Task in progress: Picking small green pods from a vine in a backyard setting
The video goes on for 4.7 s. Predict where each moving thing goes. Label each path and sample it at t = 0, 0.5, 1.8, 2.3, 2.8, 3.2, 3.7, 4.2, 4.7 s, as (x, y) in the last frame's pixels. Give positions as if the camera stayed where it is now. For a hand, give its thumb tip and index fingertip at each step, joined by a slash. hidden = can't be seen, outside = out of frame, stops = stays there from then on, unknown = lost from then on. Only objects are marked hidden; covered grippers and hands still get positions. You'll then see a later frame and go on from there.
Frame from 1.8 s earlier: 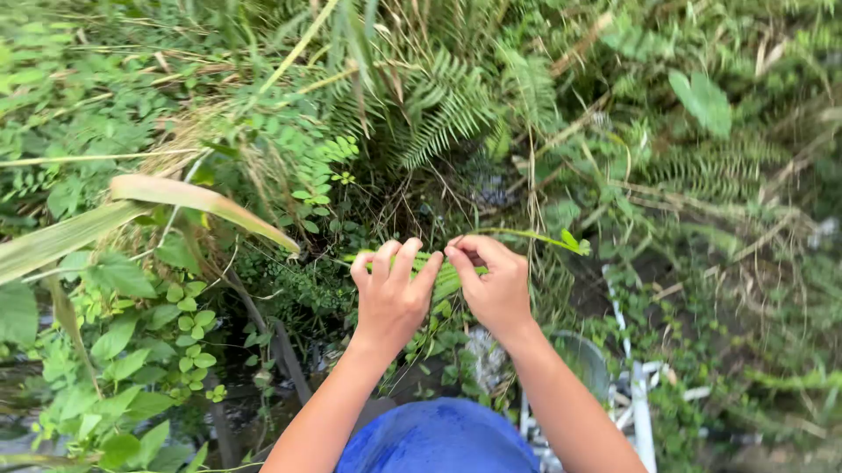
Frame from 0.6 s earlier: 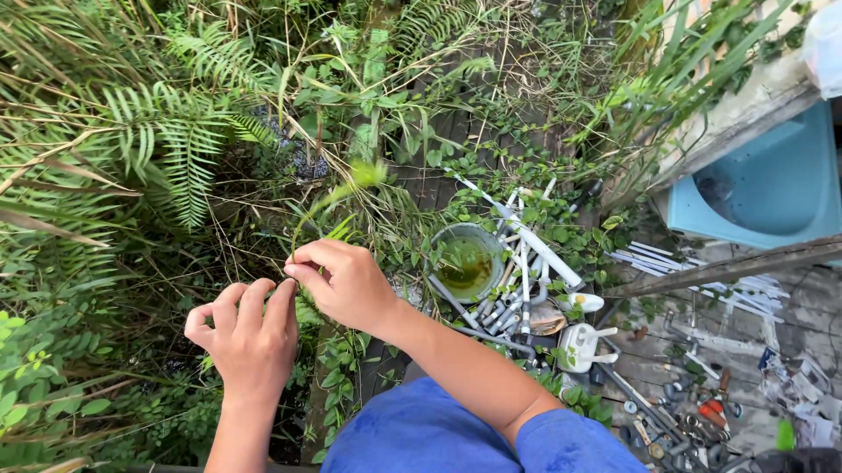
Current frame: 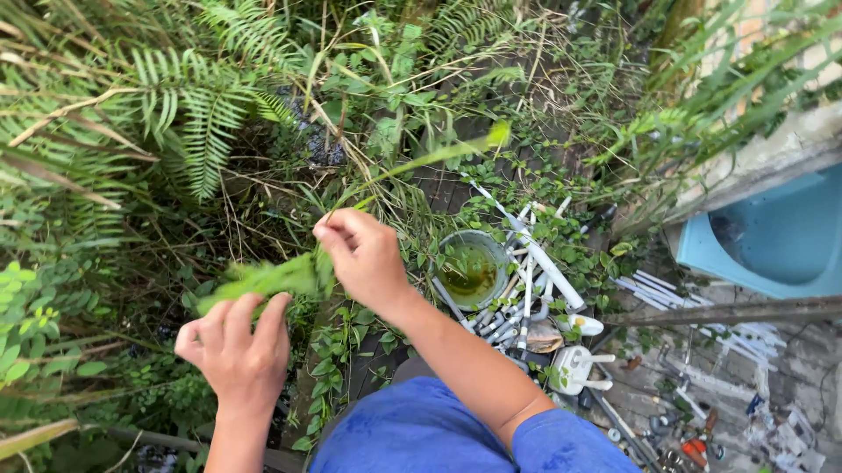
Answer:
green fern frond with long stem: (339, 217) (296, 220) (252, 281) (235, 276) (268, 236) (266, 273) (275, 306) (231, 296) (244, 284)
left hand: (270, 294)/(283, 300) (108, 346)/(91, 330) (230, 330)/(231, 328) (224, 339)/(226, 338) (96, 375)/(97, 361) (215, 348)/(224, 337) (256, 357)/(250, 348) (235, 342)/(235, 345) (245, 327)/(241, 336)
right hand: (320, 231)/(319, 230) (275, 242)/(271, 242) (221, 321)/(222, 319) (231, 296)/(234, 297) (261, 252)/(262, 253) (248, 303)/(246, 298) (237, 340)/(231, 336) (212, 334)/(217, 338) (230, 306)/(227, 306)

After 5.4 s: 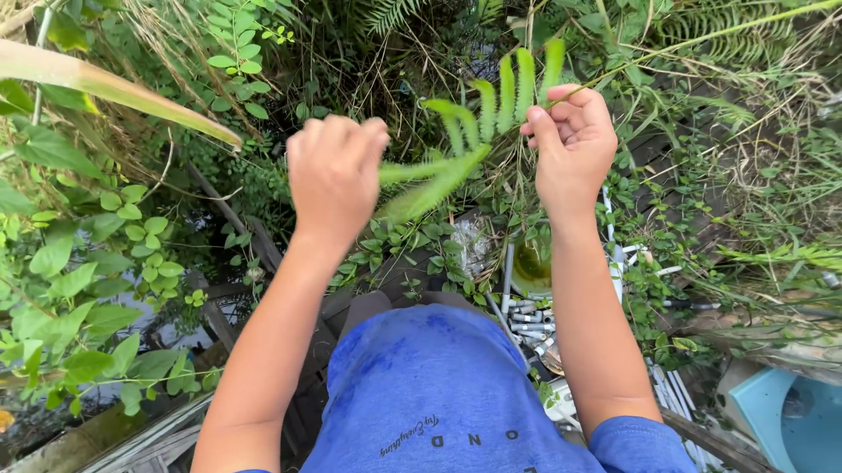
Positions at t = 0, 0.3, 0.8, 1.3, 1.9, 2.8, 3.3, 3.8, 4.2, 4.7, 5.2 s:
green fern frond with long stem: (559, 101) (539, 113) (490, 142) (468, 139) (384, 133) (549, 194) (566, 183) (539, 186) (521, 170) (540, 159) (541, 161)
left hand: (379, 131)/(378, 128) (405, 141)/(401, 144) (477, 152)/(480, 135) (457, 140)/(461, 128) (408, 116)/(402, 108) (540, 198)/(536, 174) (510, 213)/(510, 207) (481, 200)/(479, 191) (469, 197)/(469, 199) (483, 201)/(482, 200) (407, 173)/(410, 133)
right hand: (538, 108)/(549, 100) (511, 123)/(526, 112) (474, 153)/(468, 168) (454, 141)/(455, 139) (516, 127)/(519, 112) (523, 189)/(519, 182) (550, 191)/(543, 190) (529, 189)/(525, 189) (503, 192)/(508, 182) (520, 176)/(525, 160) (520, 180)/(539, 157)

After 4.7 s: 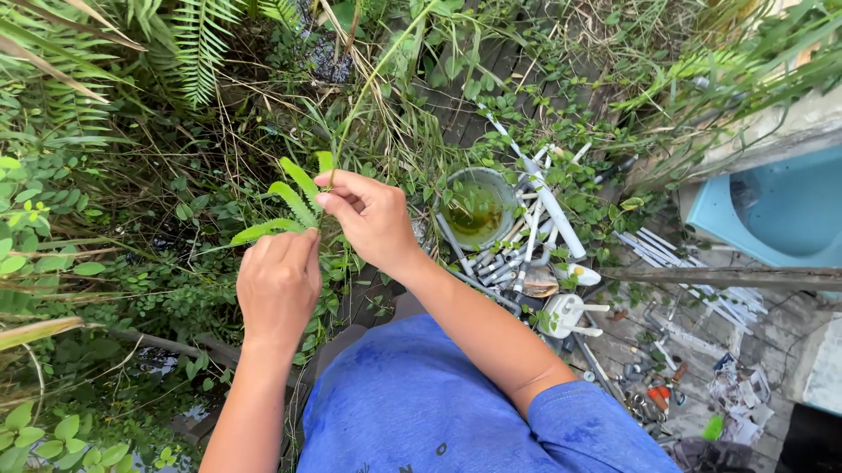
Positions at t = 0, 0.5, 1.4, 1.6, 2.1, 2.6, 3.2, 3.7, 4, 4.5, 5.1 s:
green fern frond with long stem: (334, 168) (336, 170) (293, 213) (288, 220) (274, 226) (285, 212) (321, 180) (339, 188) (309, 209) (302, 217) (405, 227)
left hand: (310, 236)/(312, 233) (228, 253)/(197, 219) (280, 273)/(274, 261) (277, 269)/(273, 265) (280, 270)/(283, 269) (286, 273)/(288, 268) (172, 277)/(141, 252) (295, 294)/(294, 273) (320, 281)/(322, 269) (314, 278)/(312, 264) (353, 262)/(363, 264)
right hand: (323, 196)/(317, 180) (330, 197)/(331, 167) (271, 242)/(277, 231) (265, 252)/(269, 242) (259, 264)/(263, 254) (272, 235)/(271, 234) (322, 181)/(322, 189) (332, 186)/(350, 186) (299, 203)/(308, 199) (288, 220)/(303, 211) (393, 234)/(408, 229)

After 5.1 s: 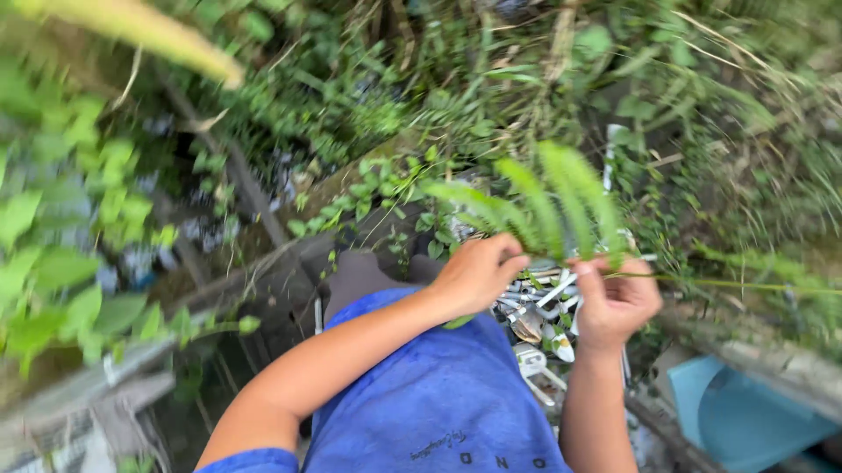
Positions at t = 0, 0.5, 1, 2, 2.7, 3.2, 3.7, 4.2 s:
green fern frond with long stem: (599, 269) (583, 243) (584, 178) (639, 164) (587, 144) (560, 110) (474, 112) (542, 84)
left hand: (526, 257)/(520, 259) (534, 246)/(527, 250) (518, 217)/(513, 229) (472, 143)/(463, 86) (566, 150)/(588, 143) (500, 144)/(519, 137) (419, 162)/(427, 154) (405, 175)/(395, 151)
right hand: (579, 264)/(592, 269) (557, 243)/(576, 239) (557, 199)/(561, 197) (594, 173)/(606, 169) (536, 177)/(539, 165) (544, 135)/(548, 131) (476, 117)/(468, 123) (539, 103)/(538, 104)

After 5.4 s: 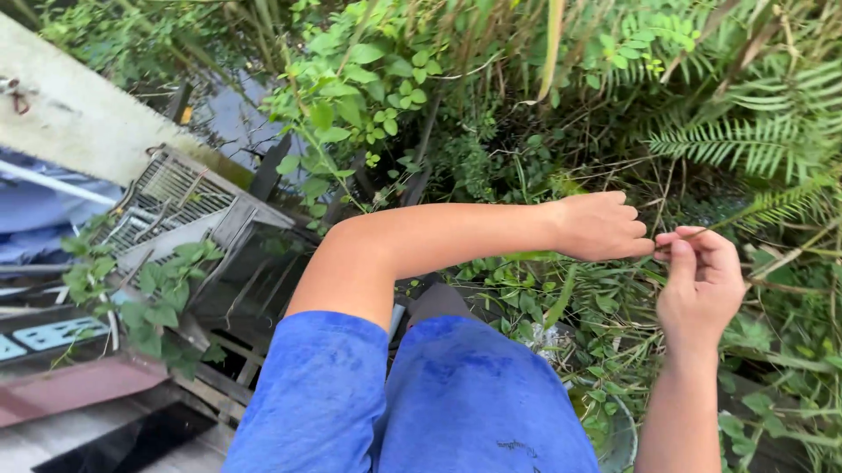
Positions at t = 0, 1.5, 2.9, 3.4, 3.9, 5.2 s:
green fern frond with long stem: (691, 234) (629, 220) (671, 245) (644, 244) (664, 252) (688, 255)
left hand: (632, 248)/(632, 248) (625, 223)/(620, 230) (671, 242)/(662, 250) (640, 246)/(633, 255) (634, 256)/(625, 257) (647, 268)/(637, 271)
right hand: (683, 239)/(679, 231) (656, 269)/(655, 290) (659, 275)/(683, 267) (657, 349)/(660, 344) (647, 263)/(661, 247) (680, 252)/(660, 252)

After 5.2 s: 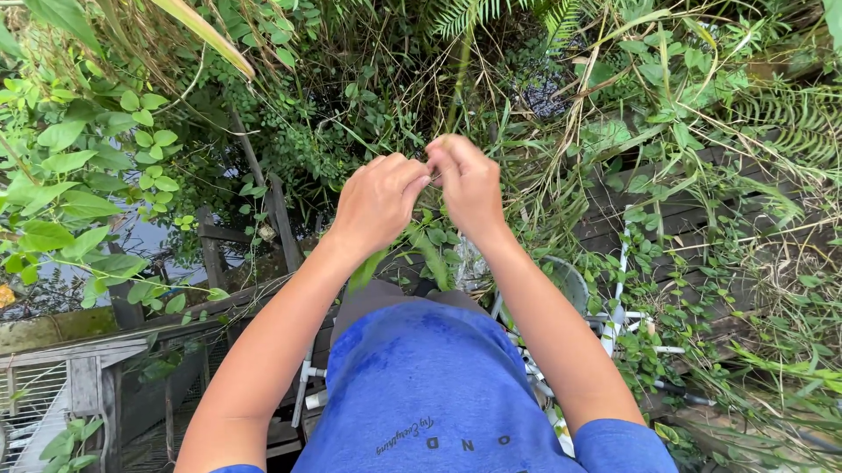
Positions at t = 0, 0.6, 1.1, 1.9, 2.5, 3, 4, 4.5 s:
green fern frond with long stem: (445, 142) (494, 127) (478, 131) (472, 137) (474, 150) (489, 150) (588, 216) (612, 255)
left hand: (423, 176)/(424, 182) (381, 139)/(400, 91) (451, 175)/(447, 154) (440, 166)/(443, 165) (461, 175)/(460, 170) (470, 178)/(470, 179) (540, 219)/(534, 225) (569, 246)/(560, 249)
right hand: (435, 146)/(425, 154) (488, 133)/(476, 137) (471, 135)/(463, 134) (460, 149)/(459, 143) (471, 156)/(469, 151) (487, 171)/(489, 164) (577, 228)/(569, 231) (609, 262)/(602, 260)

